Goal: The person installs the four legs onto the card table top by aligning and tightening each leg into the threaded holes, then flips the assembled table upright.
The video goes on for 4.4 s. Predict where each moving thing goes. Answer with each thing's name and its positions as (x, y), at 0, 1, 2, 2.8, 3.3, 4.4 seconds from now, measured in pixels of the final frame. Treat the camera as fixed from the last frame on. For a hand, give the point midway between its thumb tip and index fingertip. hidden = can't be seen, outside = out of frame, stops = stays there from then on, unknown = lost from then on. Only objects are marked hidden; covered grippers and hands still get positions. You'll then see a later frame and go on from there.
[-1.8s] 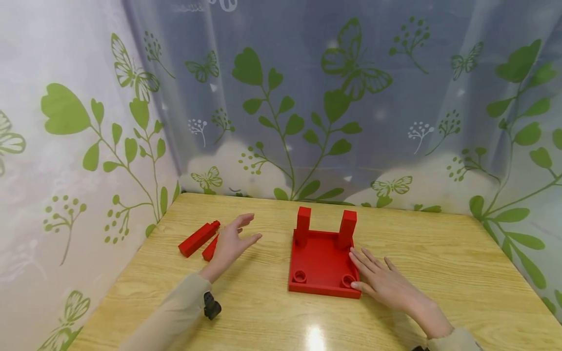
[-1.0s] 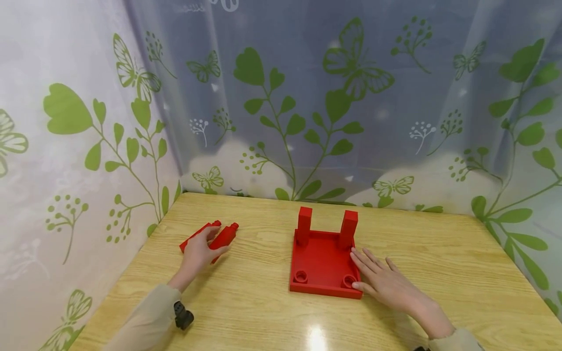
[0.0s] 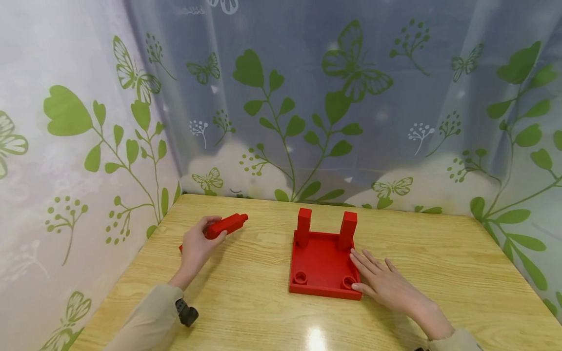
red table leg: (227, 225) (278, 221) (351, 252) (354, 265) stops
left hand: (227, 223) (283, 208) (353, 238) (360, 252) (362, 253) (356, 253)

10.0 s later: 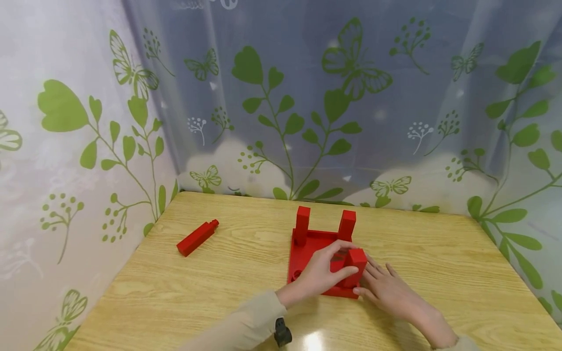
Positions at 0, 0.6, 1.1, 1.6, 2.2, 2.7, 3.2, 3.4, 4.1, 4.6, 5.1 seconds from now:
red table leg: (198, 238) (198, 238) (198, 238) (198, 238) (198, 238) (198, 235) (197, 236) (197, 235) (199, 222) (220, 225) (243, 227)
left hand: (354, 254) (353, 254) (343, 250) (305, 243) (239, 228) (203, 228) (197, 237) (195, 236) (202, 215) (225, 213) (248, 215)

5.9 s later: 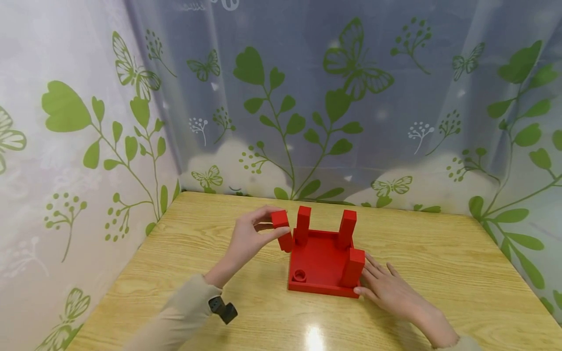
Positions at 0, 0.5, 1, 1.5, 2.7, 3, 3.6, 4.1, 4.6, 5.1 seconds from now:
red table leg: (283, 231) (298, 252) (300, 260) stops
left hand: (286, 218) (303, 238) (306, 246) (308, 247) (305, 243) (308, 244) (307, 248) stops

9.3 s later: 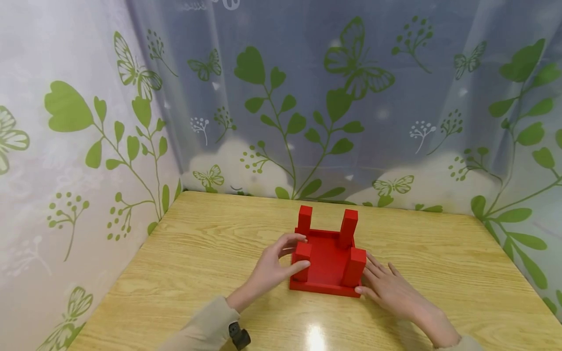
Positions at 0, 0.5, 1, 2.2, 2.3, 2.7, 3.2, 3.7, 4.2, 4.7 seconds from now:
left hand: (307, 247) (308, 249) (305, 248) (307, 248) (306, 246) (297, 226) (286, 227) (293, 243) stops

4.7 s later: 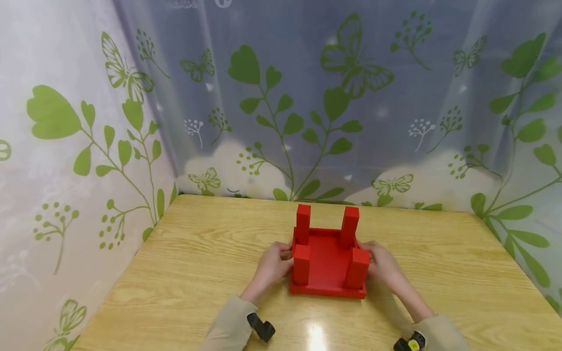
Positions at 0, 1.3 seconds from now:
red table leg: (357, 268) (340, 219)
red table leg: (301, 264) (282, 225)
red square table top: (328, 262) (318, 244)
left hand: (296, 248) (284, 236)
right hand: (354, 248) (351, 233)

